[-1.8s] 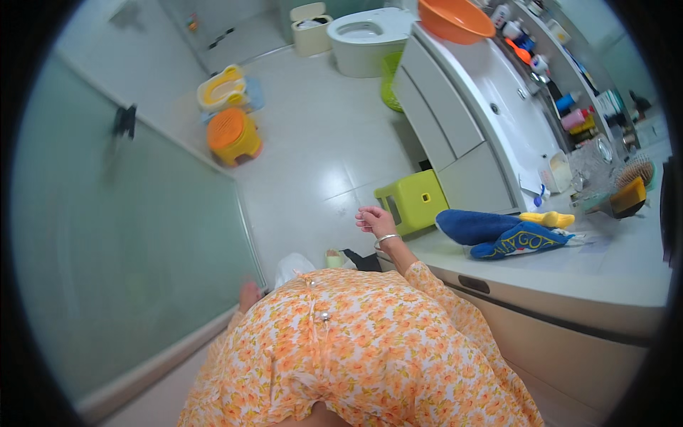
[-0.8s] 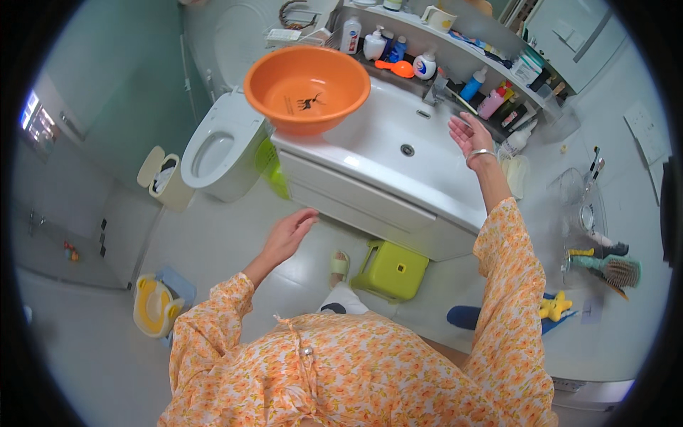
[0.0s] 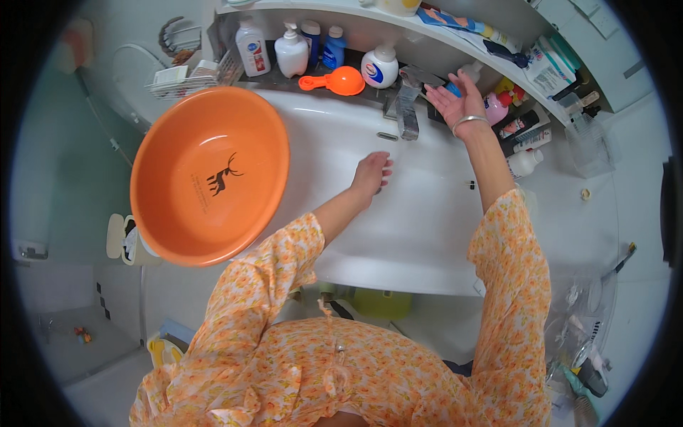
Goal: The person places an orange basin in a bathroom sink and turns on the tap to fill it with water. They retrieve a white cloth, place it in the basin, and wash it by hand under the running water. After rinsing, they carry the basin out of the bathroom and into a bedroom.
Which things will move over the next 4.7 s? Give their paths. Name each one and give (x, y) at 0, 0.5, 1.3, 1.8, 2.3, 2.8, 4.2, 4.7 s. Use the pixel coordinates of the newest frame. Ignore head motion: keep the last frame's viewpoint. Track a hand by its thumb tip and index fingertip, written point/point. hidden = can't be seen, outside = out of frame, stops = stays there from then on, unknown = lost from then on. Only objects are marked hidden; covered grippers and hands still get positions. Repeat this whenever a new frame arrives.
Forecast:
orange plastic basin with deer print: (210, 176) (210, 176) (210, 176) (210, 176) (210, 176) (209, 177) (307, 169) (285, 190)
left hand: (385, 157)/(391, 159) (394, 157)/(403, 161) (409, 176)/(409, 179) (394, 173)/(391, 165) (371, 206)/(369, 191) (134, 184)/(131, 177) (213, 134)/(245, 117) (295, 145)/(324, 108)
right hand: (459, 74)/(448, 79) (394, 149)/(390, 150) (402, 156)/(383, 165) (404, 163)/(383, 160) (373, 190)/(373, 179) (277, 172)/(285, 163) (369, 199)/(364, 190) (299, 206)/(293, 204)

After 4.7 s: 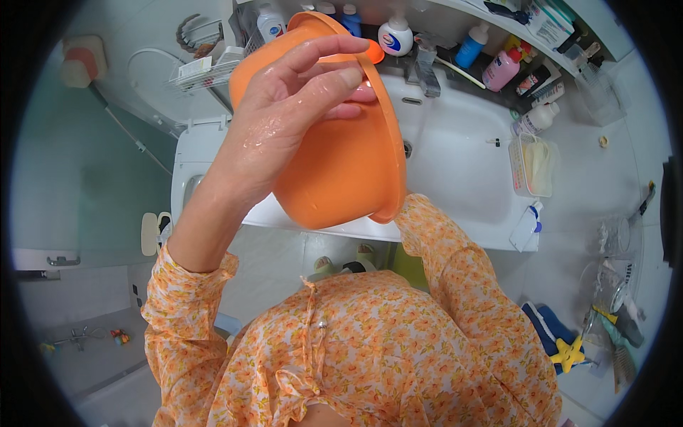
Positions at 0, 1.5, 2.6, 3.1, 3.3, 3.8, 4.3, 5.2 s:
orange plastic basin with deer print: (326, 144) (253, 191) (224, 178) (301, 152) (363, 146) (384, 142) (316, 127) (223, 113)
left hand: (348, 67)/(362, 51) (165, 224)/(177, 214) (147, 209)/(154, 201) (219, 167)/(224, 162) (283, 149)/(284, 153) (310, 149)/(313, 147) (277, 173)/(272, 171) (187, 190)/(184, 195)
right hand: (337, 168)/(330, 168) (447, 42)/(446, 48) (419, 130)/(414, 114) (427, 124)/(422, 128) (444, 132)/(439, 136) (463, 138)/(460, 139) (415, 130)/(410, 135) (420, 134)/(416, 136)

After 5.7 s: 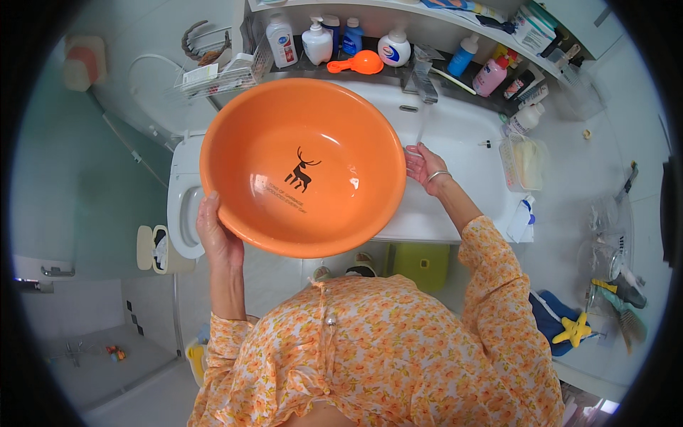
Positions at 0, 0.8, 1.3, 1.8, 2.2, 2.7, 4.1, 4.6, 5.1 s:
orange plastic basin with deer print: (303, 168) (268, 176) stops
left hand: (211, 195)/(218, 188) (198, 231)/(203, 227) (193, 238)/(205, 229) (187, 249)/(195, 239) (186, 247)/(191, 238) (180, 249)/(184, 239) (181, 258)/(184, 248) stops
right hand: (420, 145)/(407, 149) (419, 121)/(417, 120) (423, 120)/(423, 118) (413, 131)/(412, 130) (435, 134)/(431, 134) (434, 129)/(431, 130) (420, 110)/(422, 112) (422, 108)/(422, 109) (419, 114)/(420, 115)

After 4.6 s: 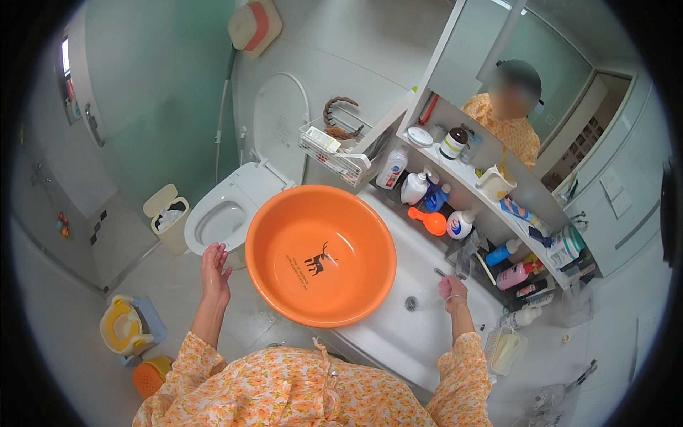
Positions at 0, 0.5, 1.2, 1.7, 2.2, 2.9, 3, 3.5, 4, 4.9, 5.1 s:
left hand: (214, 249)/(218, 245) (213, 247)/(218, 244) (213, 247)/(217, 244) (208, 249)/(213, 244) (208, 250)/(213, 244) (209, 253)/(213, 247) (210, 253)/(214, 248) (212, 256)/(217, 250) (226, 261)/(228, 257) (180, 266)/(183, 262) (156, 282)/(158, 277)
right hand: (450, 277)/(450, 277) (446, 280)/(446, 281) (440, 288)/(439, 288) (446, 282)/(445, 283) (435, 288)/(436, 287) (424, 298)/(421, 298) (424, 297)/(422, 297) (439, 281)/(435, 283) (438, 288)/(436, 288) (430, 290)/(431, 286) (444, 269)/(445, 269)

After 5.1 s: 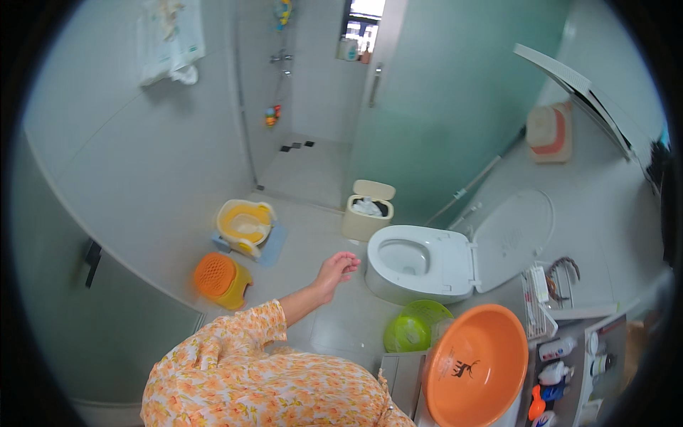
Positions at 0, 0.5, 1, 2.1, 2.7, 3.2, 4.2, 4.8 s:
white cloth: (185, 74) (185, 74) (185, 74) (220, 146) (310, 261) (352, 312) (331, 367) (366, 414)
left hand: (349, 261)/(353, 259) (241, 187)/(232, 179) (190, 97)/(185, 101) (226, 176)/(225, 174) (330, 270)/(342, 278) (367, 299)/(378, 318) (325, 369)/(334, 378) (381, 424)/outside
right hand: outside (520, 422)/(519, 424) (543, 391)/(548, 391) (352, 215)/(359, 206) (345, 272)/(340, 271) (376, 311)/(371, 304) (335, 344)/(357, 339) outside

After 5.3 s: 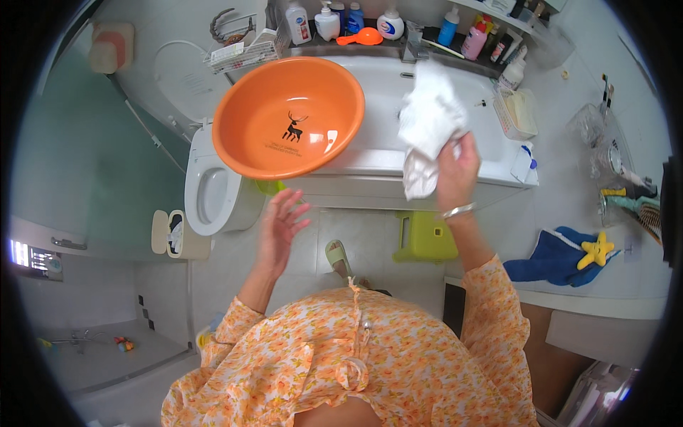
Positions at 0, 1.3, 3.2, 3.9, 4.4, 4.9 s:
white cloth: (430, 126) (283, 159) stops
left hand: (275, 207)/(292, 192) (194, 187)/(197, 181) (196, 183)/(199, 178) (192, 207)/(194, 202) (198, 211)/(202, 207) (198, 209)/(203, 203)
right hand: (437, 136)/(438, 121) (423, 94)/(423, 87) (429, 124)/(426, 125) (434, 28)/(433, 35) (430, 29)/(431, 34) (425, 29)/(423, 35)

